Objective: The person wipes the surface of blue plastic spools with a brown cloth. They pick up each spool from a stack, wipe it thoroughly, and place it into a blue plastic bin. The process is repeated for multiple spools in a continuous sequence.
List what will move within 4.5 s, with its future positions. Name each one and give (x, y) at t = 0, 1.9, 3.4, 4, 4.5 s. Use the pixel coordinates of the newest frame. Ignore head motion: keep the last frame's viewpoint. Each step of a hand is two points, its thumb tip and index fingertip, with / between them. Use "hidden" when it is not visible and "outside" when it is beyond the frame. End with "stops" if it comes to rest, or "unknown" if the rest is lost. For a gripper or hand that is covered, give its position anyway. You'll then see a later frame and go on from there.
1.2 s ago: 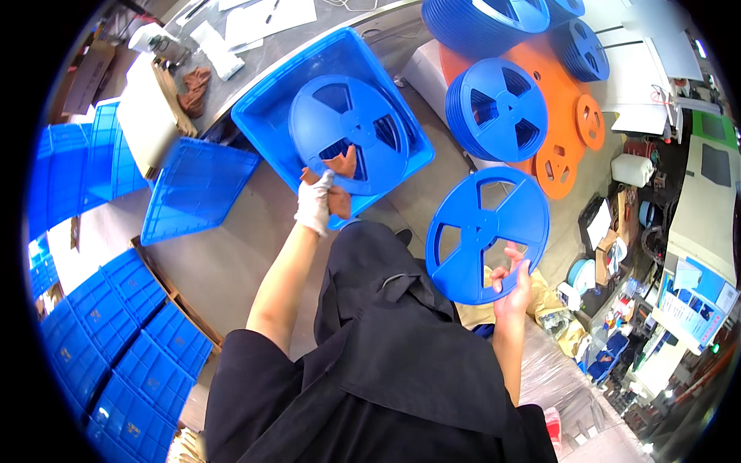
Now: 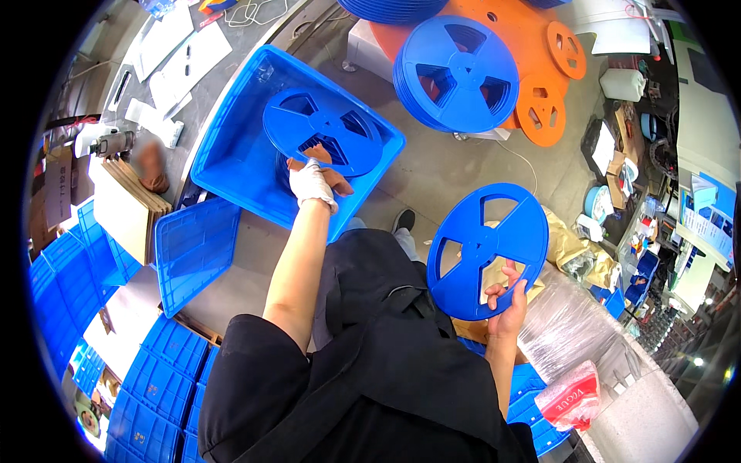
brown cloth: (328, 171) (367, 282) (324, 242) (272, 162) (281, 174)
blue plastic spool: (486, 250) (385, 213) (334, 93) (375, 166) (355, 140)
left hand: (316, 158)/(305, 156) (355, 289)/(357, 276) (308, 233)/(308, 234) (274, 161)/(273, 164) (279, 174)/(283, 170)
right hand: (527, 280)/(507, 270) (597, 253)/(543, 212) (376, 104)/(379, 116) (392, 155)/(401, 180) (373, 130)/(380, 156)

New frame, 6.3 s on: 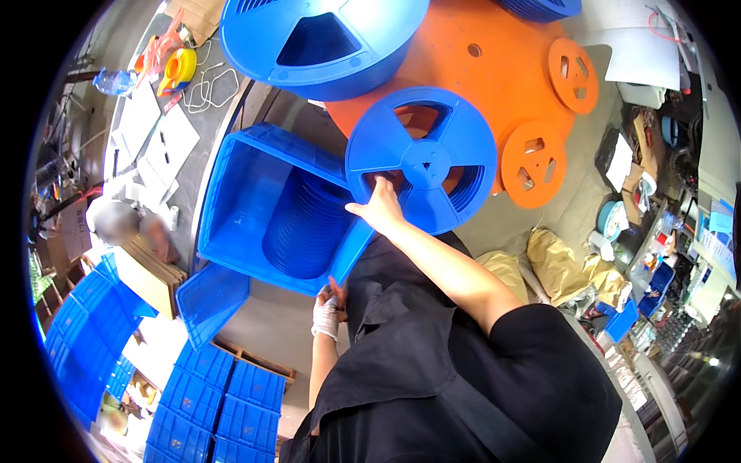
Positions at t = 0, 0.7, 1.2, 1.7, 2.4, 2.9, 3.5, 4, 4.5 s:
brown cloth: (335, 296) (334, 316) (258, 344) (297, 352) (338, 377) (330, 398) (330, 386) (331, 265) (284, 290)
stack of blue spools: (421, 162) (432, 157) (383, 319) (350, 352) (357, 326) (376, 331) (422, 323) (444, 316) (417, 307)
blue plastic spool: (423, 161) (433, 156) (377, 318) (346, 350) (336, 363) (271, 390) (279, 375) (291, 251) hidden
blue plastic spool: hidden hidden hidden hidden hidden (363, 349) (409, 339) (431, 325) (405, 321)
left hand: (341, 298)/(334, 286) (332, 313)/(330, 308) (258, 348)/(243, 329) (328, 361)/(302, 351) (336, 371)/(326, 365) (311, 394)/(309, 379) (304, 383)/(304, 366) (312, 254)/(311, 253) (264, 288)/(267, 283)
right hand: (350, 208)/(378, 179) (369, 207)/(378, 182) (490, 374)/(471, 350) (437, 428)/(427, 403) (439, 411)/(422, 386) (403, 369)/(378, 355) (479, 359)/(457, 348) (497, 353)/(481, 339) (508, 383)/(493, 369)

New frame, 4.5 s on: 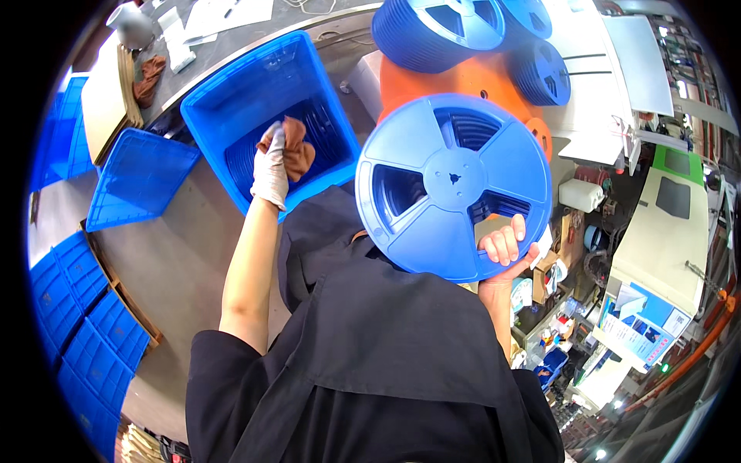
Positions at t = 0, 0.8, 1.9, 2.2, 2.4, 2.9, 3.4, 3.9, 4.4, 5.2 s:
brown cloth: (295, 148) (318, 230) (284, 236) (306, 197) (321, 173) (309, 180) (381, 147) (343, 180) (350, 219) (306, 234)
stack of blue spools: (454, 188) (419, 192) (454, 193) (464, 198) (467, 201) (466, 192) (403, 186) (404, 197) (433, 181) (454, 140)
blue plastic spool: (454, 184) (409, 193) (312, 141) (295, 138) (314, 122) hidden hidden hidden hidden hidden
blue plastic spool: hidden hidden (448, 190) (460, 195) (463, 199) (462, 190) (398, 186) (394, 197) (426, 177) (318, 162)
left hand: (280, 132)/(283, 133) (324, 234)/(337, 214) (269, 207)/(275, 196) (290, 168)/(288, 165) (313, 147)/(308, 149) (316, 169)/(313, 166) (410, 193)/(415, 153) (339, 180)/(349, 166) (347, 233)/(366, 213) (286, 221)/(289, 218)
right hand: (538, 243)/(521, 239) (515, 214)/(496, 213) (508, 195)/(488, 181) (509, 208)/(490, 195) (509, 216)/(492, 205) (519, 217)/(503, 208) (493, 238)/(472, 240) (485, 230)/(464, 233) (523, 163)/(477, 145) (417, 174)/(425, 159)

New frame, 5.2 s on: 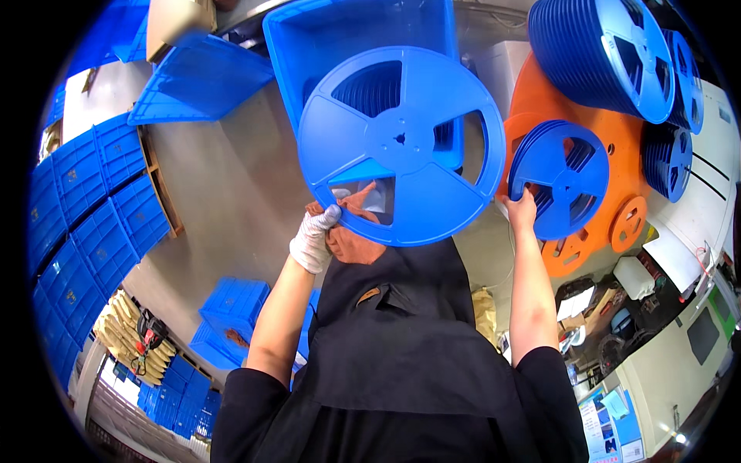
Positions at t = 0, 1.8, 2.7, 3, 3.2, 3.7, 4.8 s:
brown cloth: (353, 231) (409, 142) (359, 218) (372, 213) (384, 190) (520, 272) (322, 261)
stack of blue spools: (558, 179) (496, 148) (558, 178) (573, 185) (604, 242) (453, 301) (433, 234)
blue plastic spool: (401, 144) (348, 110) (339, 107) stops
blue plastic spool: (565, 182) (502, 147) (563, 181) (580, 190) (594, 240) (452, 302) (382, 267)
left hand: (335, 210)/(341, 202) (405, 145)/(397, 139) (362, 201)/(354, 192) (374, 194)/(371, 183) (382, 169)/(385, 165) (506, 330)/(554, 310) (318, 281)/(328, 267)
right hand: (503, 196)/(520, 183) (343, 122)/(357, 118) (498, 198)/(523, 186) (535, 199)/(546, 190) (612, 252)/(609, 250) (579, 384)/(546, 359) (664, 269)/(559, 201)

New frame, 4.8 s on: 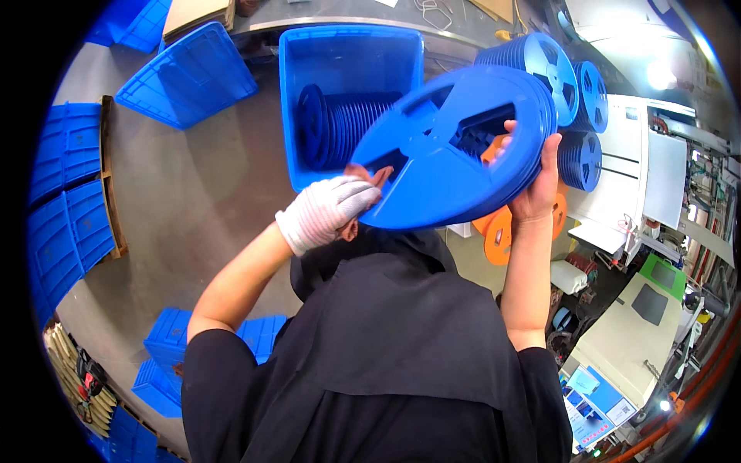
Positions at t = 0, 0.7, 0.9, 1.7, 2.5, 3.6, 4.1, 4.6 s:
brown cloth: (362, 189) (291, 197) (294, 183) (402, 116) (377, 167) (292, 177) (299, 159) (467, 177)
stack of blue spools: (454, 148) (473, 174) (471, 177) (472, 171) (463, 183) (482, 197) (489, 198) (442, 181)
blue plastic spool: (446, 145) (338, 119) (308, 123) hidden hidden hidden hidden hidden
blue plastic spool: hidden (468, 172) (467, 177) (468, 171) (460, 178) (305, 126) (304, 132) hidden
blue plastic spool: hidden hidden hidden hidden hidden (478, 195) (486, 197) (440, 180)
left hand: (352, 211)/(370, 190) (274, 182)/(286, 161) (286, 169)/(286, 157) (425, 154)/(436, 130) (370, 213)/(391, 195) (289, 172)/(286, 164) (302, 157)/(296, 150) (466, 206)/(494, 177)
right hand: (562, 136)/(510, 123) (535, 177)/(505, 169) (529, 186)/(500, 180) (559, 228)/(530, 228) (557, 199)/(532, 198) (534, 200)/(508, 191) (543, 213)/(514, 200) (541, 229)/(510, 235)

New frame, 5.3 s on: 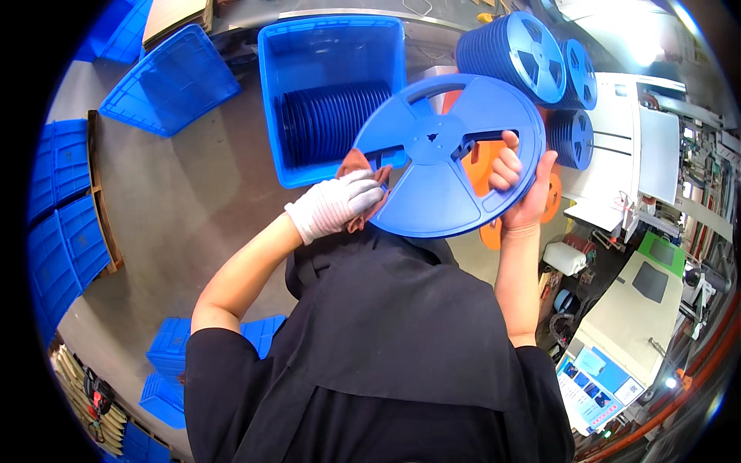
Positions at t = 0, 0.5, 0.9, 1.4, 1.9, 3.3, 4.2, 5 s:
brown cloth: (361, 179) (308, 213) (291, 203) (270, 156) (287, 141) (345, 161) (301, 145) (348, 106)
blue plastic spool: (443, 150) (368, 128) (336, 120) (271, 122) (287, 117) hidden hidden hidden
blue plastic spool: hidden (488, 162) (457, 161) (457, 171) (472, 157) (431, 126) (317, 99) (353, 77)
left hand: (359, 212)/(379, 190) (297, 185)/(315, 157) (281, 173)/(289, 150) (269, 158)/(267, 153) (289, 133)/(276, 120) (350, 180)/(361, 165) (292, 140)/(292, 135) (353, 104)/(350, 104)
right hand: (554, 147)/(509, 136) (506, 159)/(498, 159) (501, 166)/(488, 170) (493, 181)/(480, 186) (518, 179)/(503, 181) (543, 122)/(498, 104) (431, 135)/(419, 138) (363, 131)/(372, 120)

